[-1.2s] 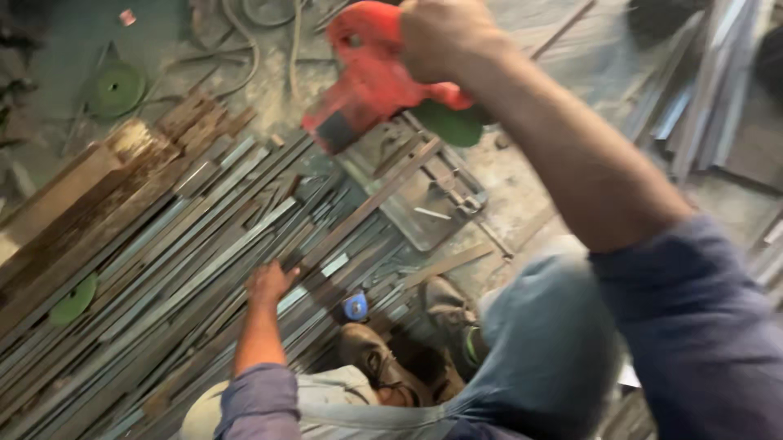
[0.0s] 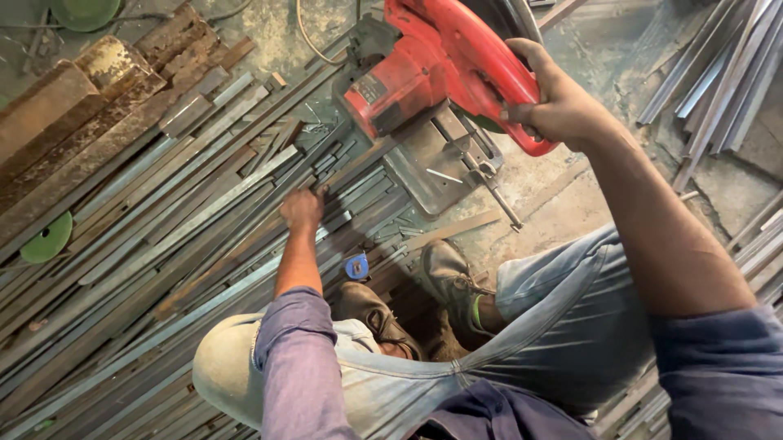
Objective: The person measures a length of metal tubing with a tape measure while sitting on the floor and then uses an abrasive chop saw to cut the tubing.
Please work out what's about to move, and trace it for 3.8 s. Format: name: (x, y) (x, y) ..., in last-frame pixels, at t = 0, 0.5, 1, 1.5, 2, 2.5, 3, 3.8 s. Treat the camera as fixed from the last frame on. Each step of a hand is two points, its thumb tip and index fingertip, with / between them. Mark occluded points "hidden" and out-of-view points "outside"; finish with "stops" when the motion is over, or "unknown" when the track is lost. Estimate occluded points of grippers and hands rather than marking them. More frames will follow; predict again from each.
red abrasive chop saw: (434, 67) (438, 69) (441, 72) (442, 72) (445, 68) (443, 67) (448, 71) (452, 67)
left hand: (327, 182)/(306, 186) (328, 182)/(305, 187) (330, 183)/(306, 190) (316, 196)/(309, 180) (311, 198)/(307, 188) (308, 191)/(306, 189) stops
right hand: (505, 117)/(506, 44) (506, 117)/(516, 34) (507, 119)/(520, 32) (509, 122)/(518, 46) (513, 124)/(518, 55) (517, 126)/(517, 58) (517, 128)/(518, 59) (513, 135)/(520, 64)

